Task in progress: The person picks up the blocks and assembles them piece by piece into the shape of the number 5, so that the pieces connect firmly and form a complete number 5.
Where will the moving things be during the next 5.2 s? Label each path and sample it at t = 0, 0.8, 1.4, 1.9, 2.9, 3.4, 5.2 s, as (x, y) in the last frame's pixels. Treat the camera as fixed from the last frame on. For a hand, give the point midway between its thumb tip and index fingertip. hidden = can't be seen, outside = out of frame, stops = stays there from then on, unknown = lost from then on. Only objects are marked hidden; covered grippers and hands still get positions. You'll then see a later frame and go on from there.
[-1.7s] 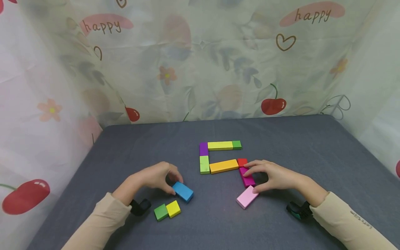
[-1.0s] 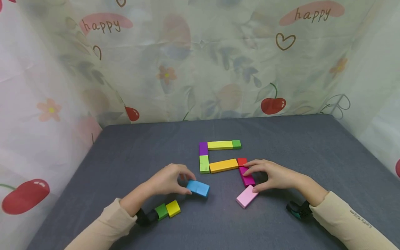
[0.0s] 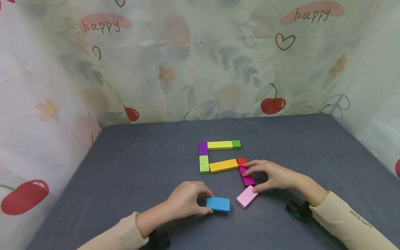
blue rectangular block: (217, 204) (222, 206) (226, 207) (228, 208) (230, 210) stops
left hand: (212, 202) (216, 203) (219, 204) (222, 207) (224, 212) (224, 212) (177, 209)

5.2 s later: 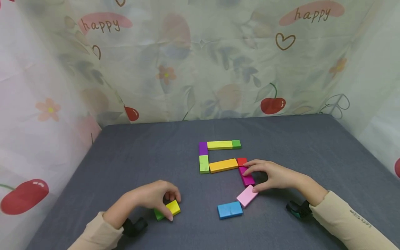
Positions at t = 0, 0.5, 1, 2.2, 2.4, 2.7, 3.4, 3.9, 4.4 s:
yellow square block: (173, 208) (175, 206) (181, 201) (199, 203) (201, 206) (204, 208) (209, 210) stops
left hand: (177, 208) (179, 206) (185, 200) (201, 201) (204, 204) (207, 206) (211, 209) stops

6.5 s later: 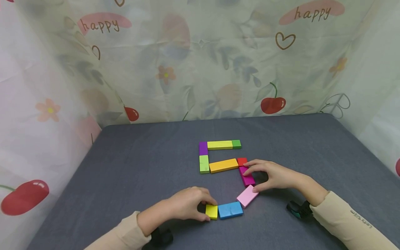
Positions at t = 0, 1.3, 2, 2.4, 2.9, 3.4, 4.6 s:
green square block: hidden (161, 213) (161, 213) (161, 212) (164, 209) (174, 201) (192, 205)
left hand: (214, 209) (194, 200) (166, 208) (163, 210) (166, 207) (176, 200) (193, 204)

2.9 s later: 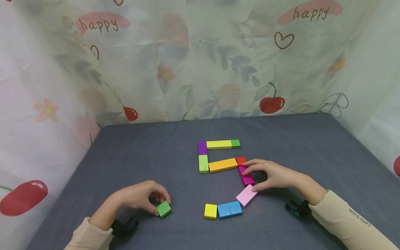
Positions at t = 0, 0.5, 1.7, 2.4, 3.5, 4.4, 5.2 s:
green square block: (164, 209) (174, 201) (191, 205) (194, 206) (199, 207) stops
left hand: (166, 207) (176, 200) (192, 204) (194, 204) (199, 207) (199, 208) (196, 197)

